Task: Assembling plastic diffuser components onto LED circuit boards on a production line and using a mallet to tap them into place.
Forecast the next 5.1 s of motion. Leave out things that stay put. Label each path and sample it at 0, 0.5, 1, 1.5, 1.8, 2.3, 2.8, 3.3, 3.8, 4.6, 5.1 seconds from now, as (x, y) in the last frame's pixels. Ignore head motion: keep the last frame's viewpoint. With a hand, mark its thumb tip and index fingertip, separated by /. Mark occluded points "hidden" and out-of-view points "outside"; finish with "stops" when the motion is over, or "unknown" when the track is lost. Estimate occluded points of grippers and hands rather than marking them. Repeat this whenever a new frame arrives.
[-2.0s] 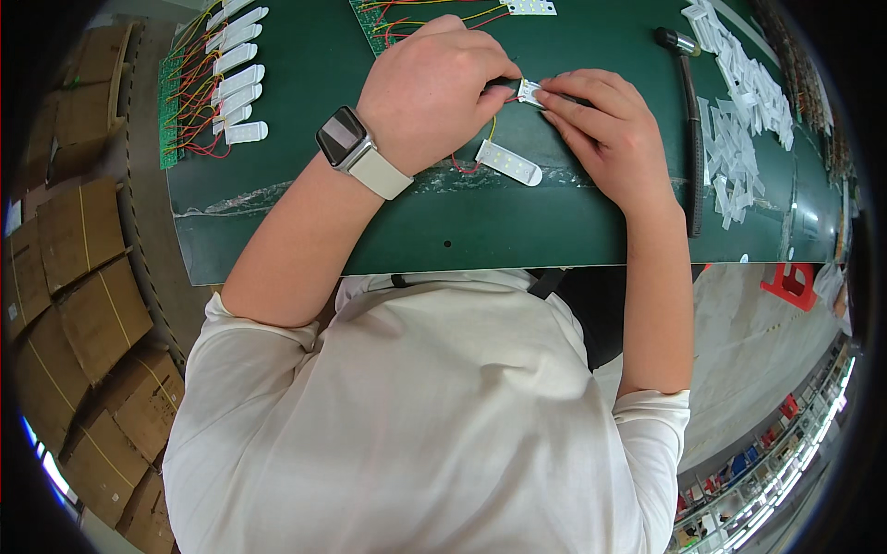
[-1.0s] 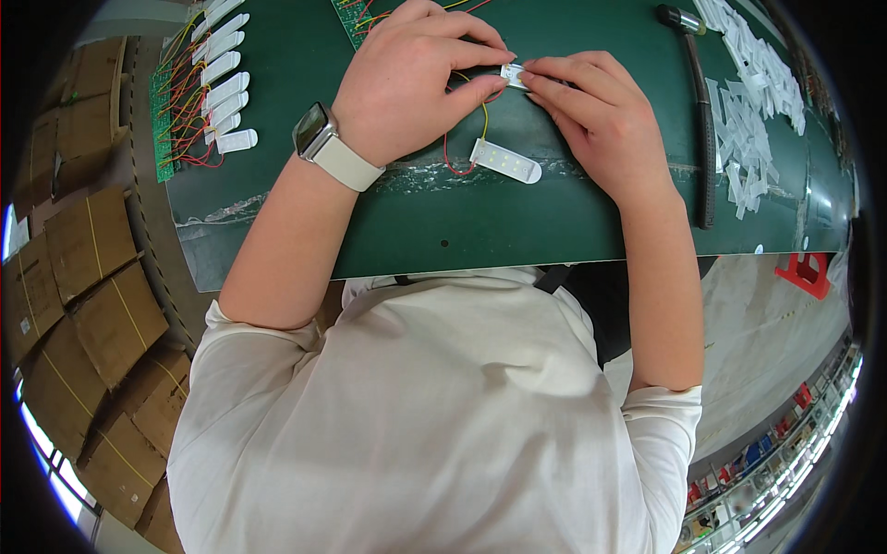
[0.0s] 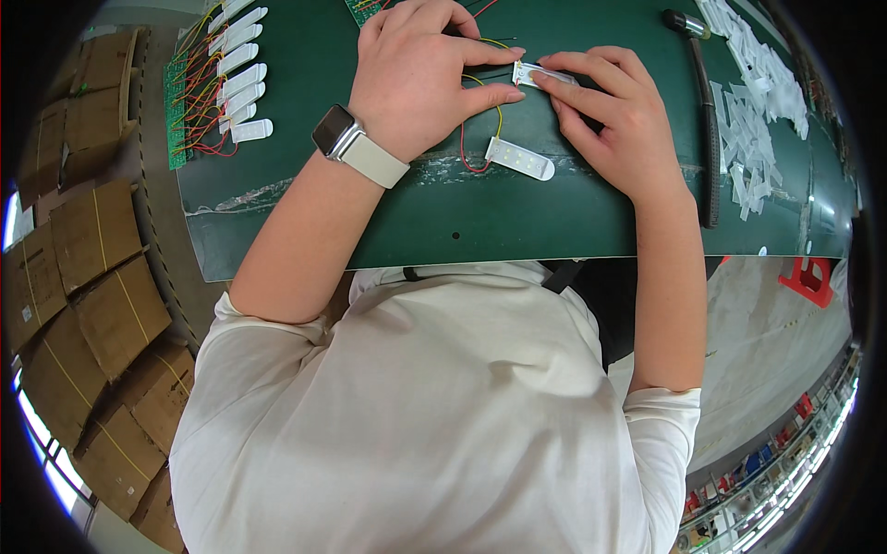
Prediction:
black-handled mallet: (708, 108) (708, 108) (708, 108) (708, 108) (708, 108) (708, 108) (708, 108) (708, 108) (708, 108) (725, 119) (647, 132)
translucent plastic diffuser: hidden hidden hidden (750, 103) (714, 122) (612, 112) (577, 79) (540, 74) (548, 79) stops
left hand: (508, 87)/(503, 51) (489, 89)/(506, 43) (485, 87)/(501, 41) (488, 96)/(506, 47) (500, 96)/(516, 51) (506, 100)/(519, 54) (509, 103)/(520, 56) (509, 103)/(517, 58) (511, 104)/(519, 58) (501, 98)/(514, 50) (514, 92)/(513, 46)
right hand: (564, 103)/(543, 78) (562, 96)/(550, 78) (746, 138)/(755, 127) (741, 111)/(747, 100) (713, 128)/(713, 114) (614, 141)/(608, 106) (584, 101)/(593, 78) (539, 92)/(547, 72) (538, 95)/(543, 70) (706, 120)/(721, 118) (653, 171)/(629, 163)

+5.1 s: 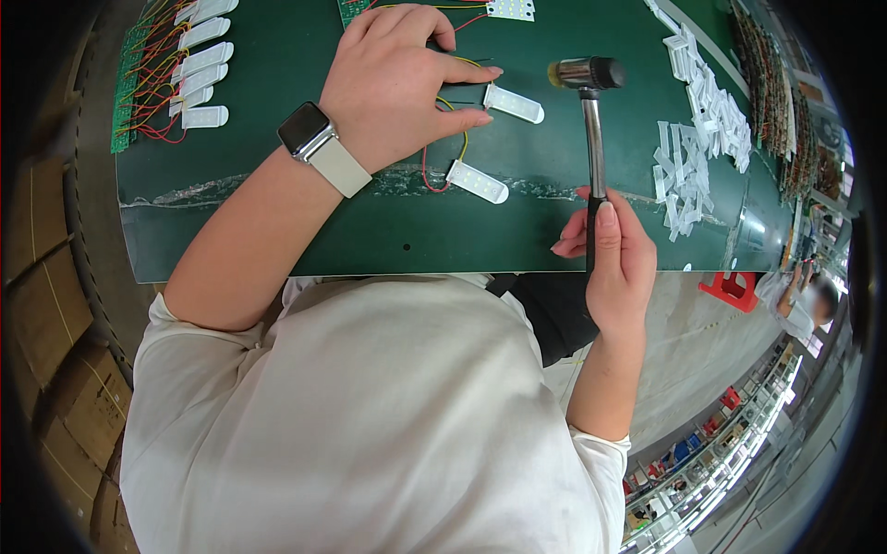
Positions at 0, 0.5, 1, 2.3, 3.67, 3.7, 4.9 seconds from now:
black-handled mallet: (596, 163) (540, 168) (618, 188) (650, 369) (645, 150) stops
small white wired LED board: (511, 12) (511, 12) (511, 12) (511, 12) (511, 12) (511, 12) (508, 45)
left hand: (476, 112)/(486, 67) (474, 113)/(480, 70) (474, 112)/(486, 67) (504, 340)/(501, 342) (444, 45)/(440, 27) (440, 48)/(434, 30) (441, 54)/(433, 36)
right hand: (596, 199)/(572, 188) (555, 214)/(549, 196) (600, 231)/(588, 210) (639, 495)/(500, 392) (701, 101)/(710, 103) (702, 99)/(711, 100) (560, 94)/(564, 78)

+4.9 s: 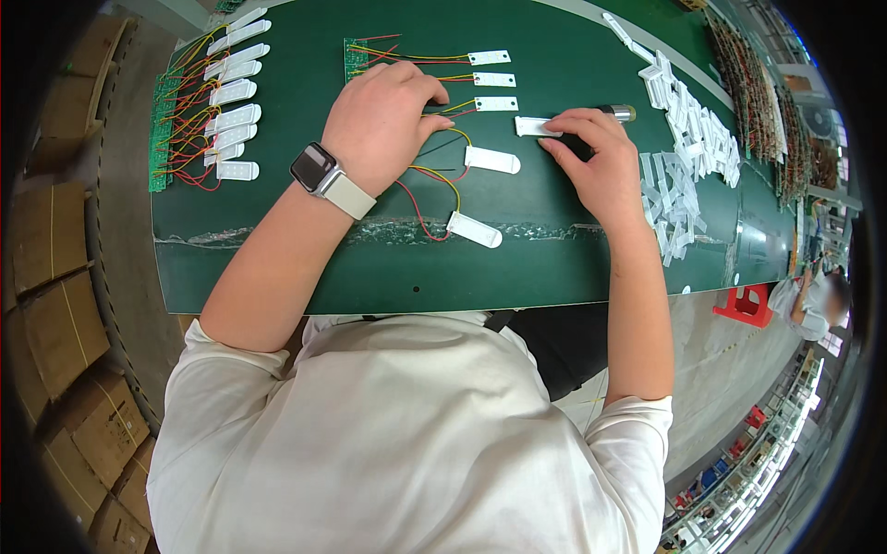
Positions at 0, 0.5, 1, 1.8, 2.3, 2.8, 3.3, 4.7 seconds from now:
white plastic housing: (538, 127) (549, 108) (507, 131) (493, 124) (493, 123) (492, 122) (491, 120) (493, 111)
small white wired LED board: (496, 104) (499, 105) (500, 120) (491, 121) (491, 121) (489, 120) (487, 117) (491, 110)
left hand: (440, 116)/(431, 100) (433, 106)/(426, 101) (440, 113)/(429, 107) (438, 110)/(432, 105) (447, 110)/(443, 101) (460, 87)/(455, 75) (453, 107)/(464, 85) (458, 113)/(474, 86)
right hand: (547, 142)/(550, 127) (546, 134)/(548, 114) (515, 137)/(511, 94) (509, 140)/(503, 125) (509, 136)/(505, 125) (511, 136)/(500, 124) (506, 132)/(493, 118) (504, 120)/(499, 109)

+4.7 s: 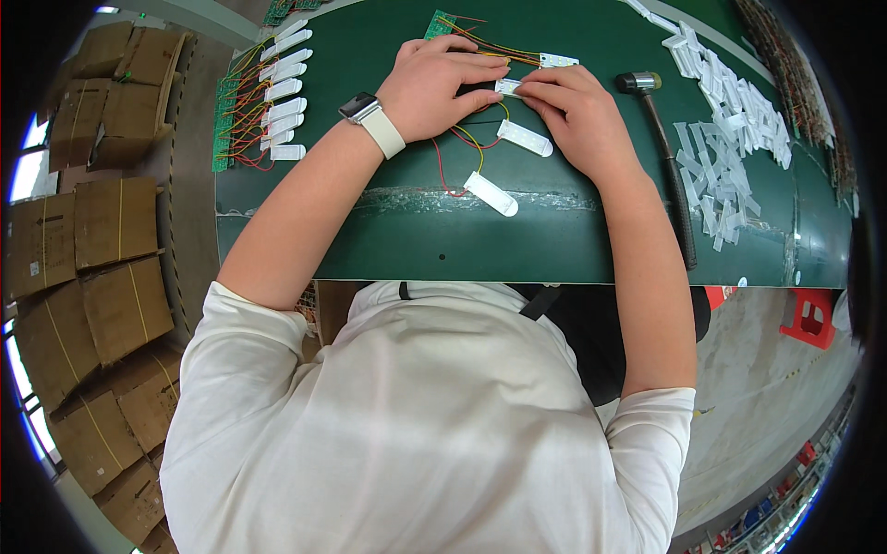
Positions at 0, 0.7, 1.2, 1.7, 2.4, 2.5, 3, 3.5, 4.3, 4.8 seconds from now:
translucent plastic diffuser: hidden hidden hidden hidden hidden hidden (734, 131) (746, 141) (720, 119) (599, 149)
left hand: (487, 96)/(500, 70) (493, 102)/(495, 64) (493, 99)/(495, 64) (479, 105)/(494, 66) (485, 107)/(495, 68) (488, 107)/(498, 69) (488, 107)/(498, 68) (479, 101)/(494, 64) (463, 95)/(480, 62) (464, 98)/(482, 63)
right hand: (530, 98)/(524, 89) (531, 98)/(524, 87) (534, 98)/(528, 86) (573, 114)/(570, 98) (722, 141)/(728, 136) (724, 149)/(728, 142) (738, 129)/(744, 129) (747, 145)/(749, 142) (707, 128)/(708, 126) (598, 167)/(602, 147)

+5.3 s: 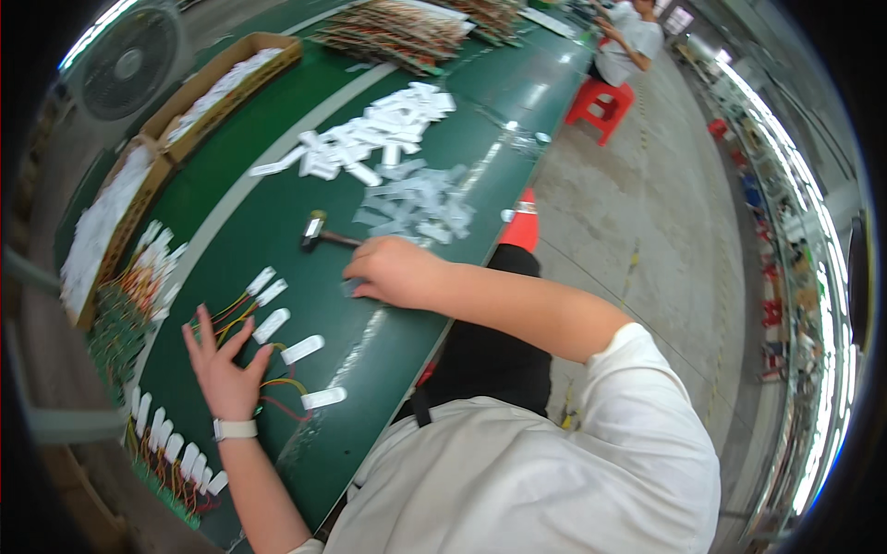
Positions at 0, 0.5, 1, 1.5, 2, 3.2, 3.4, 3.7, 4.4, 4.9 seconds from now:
black-handled mallet: (344, 241) (344, 241) (344, 241) (344, 241) (344, 241) (344, 241) (344, 241) (344, 241) (344, 241) (377, 250)
translucent plastic diffuser: (352, 287) (329, 287) (305, 290) (276, 295) (275, 320) stops
left hand: (261, 353)/(244, 321) (281, 348)/(259, 320) (284, 344)/(261, 316) (278, 339)/(256, 310) (279, 335)/(256, 310) unknown
right hand: (359, 298)/(357, 284) (338, 294)/(327, 276) (316, 295)/(310, 282) (291, 300)/(286, 283) (289, 318)/(280, 302) (286, 320)/(277, 305) (284, 320)/(275, 305) (287, 323)/(279, 306) (333, 273)/(336, 251) (366, 264)/(377, 240)

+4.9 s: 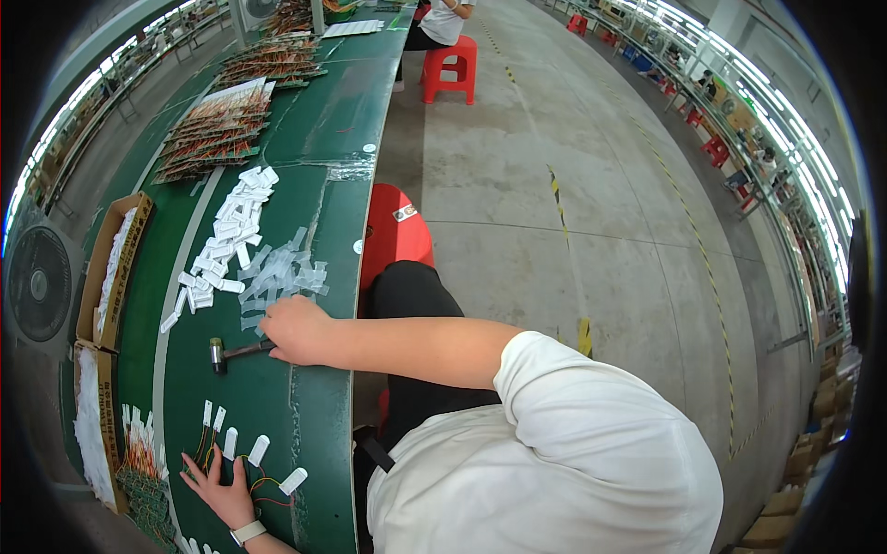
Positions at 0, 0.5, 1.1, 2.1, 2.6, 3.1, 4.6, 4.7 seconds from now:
black-handled mallet: (268, 346) (259, 355) (242, 367) (240, 406) (257, 373) (255, 358) (265, 362) (265, 362)
left hand: (235, 464)/(213, 448) (243, 464)/(217, 446) (250, 451)/(222, 437) unknown
right hand: (277, 355)/(275, 332) (266, 366)/(278, 355) (261, 360)/(257, 377) (267, 409)/(254, 393) (288, 379)/(278, 362) (288, 354)/(265, 336) (310, 251)/(313, 239) (316, 254)/(318, 243)

